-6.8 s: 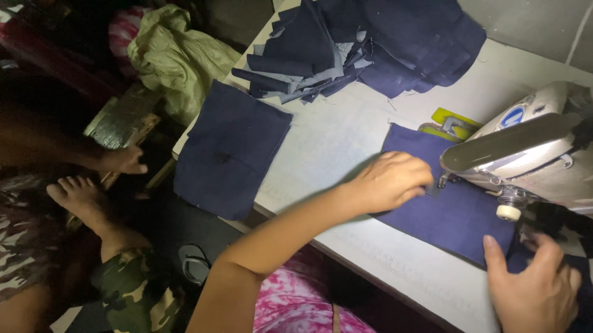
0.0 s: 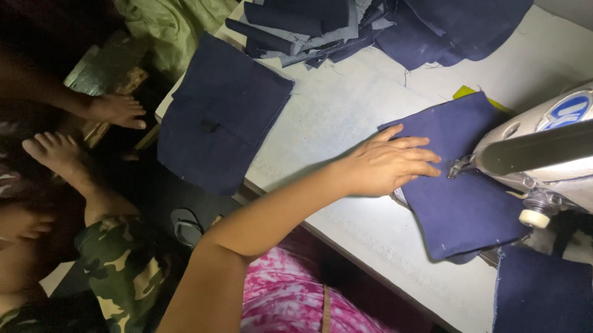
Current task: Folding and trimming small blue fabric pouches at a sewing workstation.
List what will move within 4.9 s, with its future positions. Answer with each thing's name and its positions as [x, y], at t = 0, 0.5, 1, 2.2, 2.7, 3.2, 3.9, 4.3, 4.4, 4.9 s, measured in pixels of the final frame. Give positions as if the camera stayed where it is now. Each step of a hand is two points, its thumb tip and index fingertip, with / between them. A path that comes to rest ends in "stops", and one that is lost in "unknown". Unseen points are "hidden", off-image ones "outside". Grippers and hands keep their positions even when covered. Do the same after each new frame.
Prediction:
blue fabric pouch with velcro patch: [454, 179] [450, 181] [465, 198] [454, 192] [450, 193] [417, 215] [397, 222] [398, 216] [398, 216] [412, 223]
left hand: [415, 175]/[433, 174] [450, 244]/[467, 229] [484, 272]/[499, 242] [411, 233]/[426, 227] [416, 233]/[422, 228] [361, 253]/[371, 251] [345, 265]/[357, 265] [343, 257]/[360, 260] [346, 258]/[362, 260] [398, 245]/[402, 236]

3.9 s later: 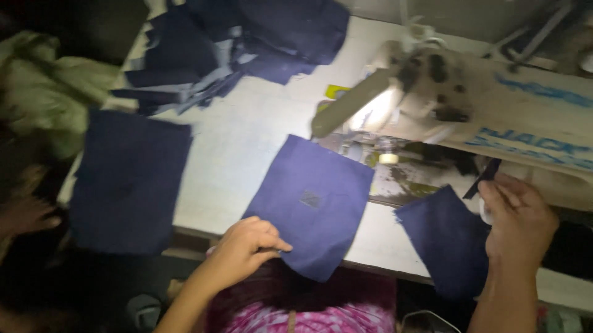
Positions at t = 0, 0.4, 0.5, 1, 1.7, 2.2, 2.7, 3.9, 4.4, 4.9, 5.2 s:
small white square case: [485, 212] [485, 212] [485, 212] [490, 209] [484, 183] [453, 176] stops
black smartphone: [484, 179] [572, 246] [566, 246] [547, 218] hidden hidden hidden hidden hidden hidden hidden
metal scissors: [487, 194] [487, 194] [487, 194] [487, 194] [487, 194] [487, 194] [485, 199] hidden [347, 212] [338, 182] [311, 193]
left hand: [283, 255]/[292, 250] [283, 251]/[296, 247] [285, 250]/[298, 246] [309, 217]/[313, 209] [291, 199]/[297, 197] [291, 199]/[297, 197] [290, 200]/[295, 197] [281, 195]/[285, 193] [327, 195]/[322, 193] [295, 173]/[298, 176] [282, 165]/[288, 157]
right hand: [486, 186]/[501, 180] outside outside [508, 224]/[496, 206] [492, 193]/[499, 194] [524, 219]/[524, 213] [500, 214]/[504, 206] unknown

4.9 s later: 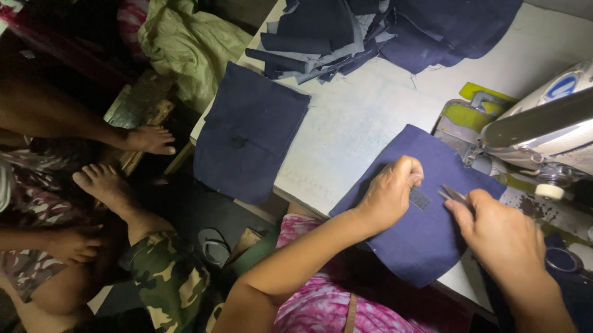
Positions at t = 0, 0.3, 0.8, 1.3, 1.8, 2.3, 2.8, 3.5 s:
blue fabric pouch with velcro patch: [420, 202] [415, 202] [424, 210] [416, 204] [395, 235] [411, 215] [411, 214] [390, 211]
metal scissors: [461, 199] [424, 201] [476, 215] [478, 207] [526, 236] [578, 269] outside hidden
left hand: [413, 175]/[415, 179] [402, 164]/[410, 156] [428, 196]/[430, 200] [425, 166]/[417, 145] [362, 200]/[386, 216] [389, 183]/[389, 148] [405, 213]/[412, 181] outside
right hand: [447, 206]/[474, 220] [427, 209]/[451, 217] [462, 222]/[474, 238] [481, 213]/[484, 227] [480, 217]/[497, 206] [580, 233]/[573, 256] [574, 296]/[580, 283] [539, 257]/[550, 247]

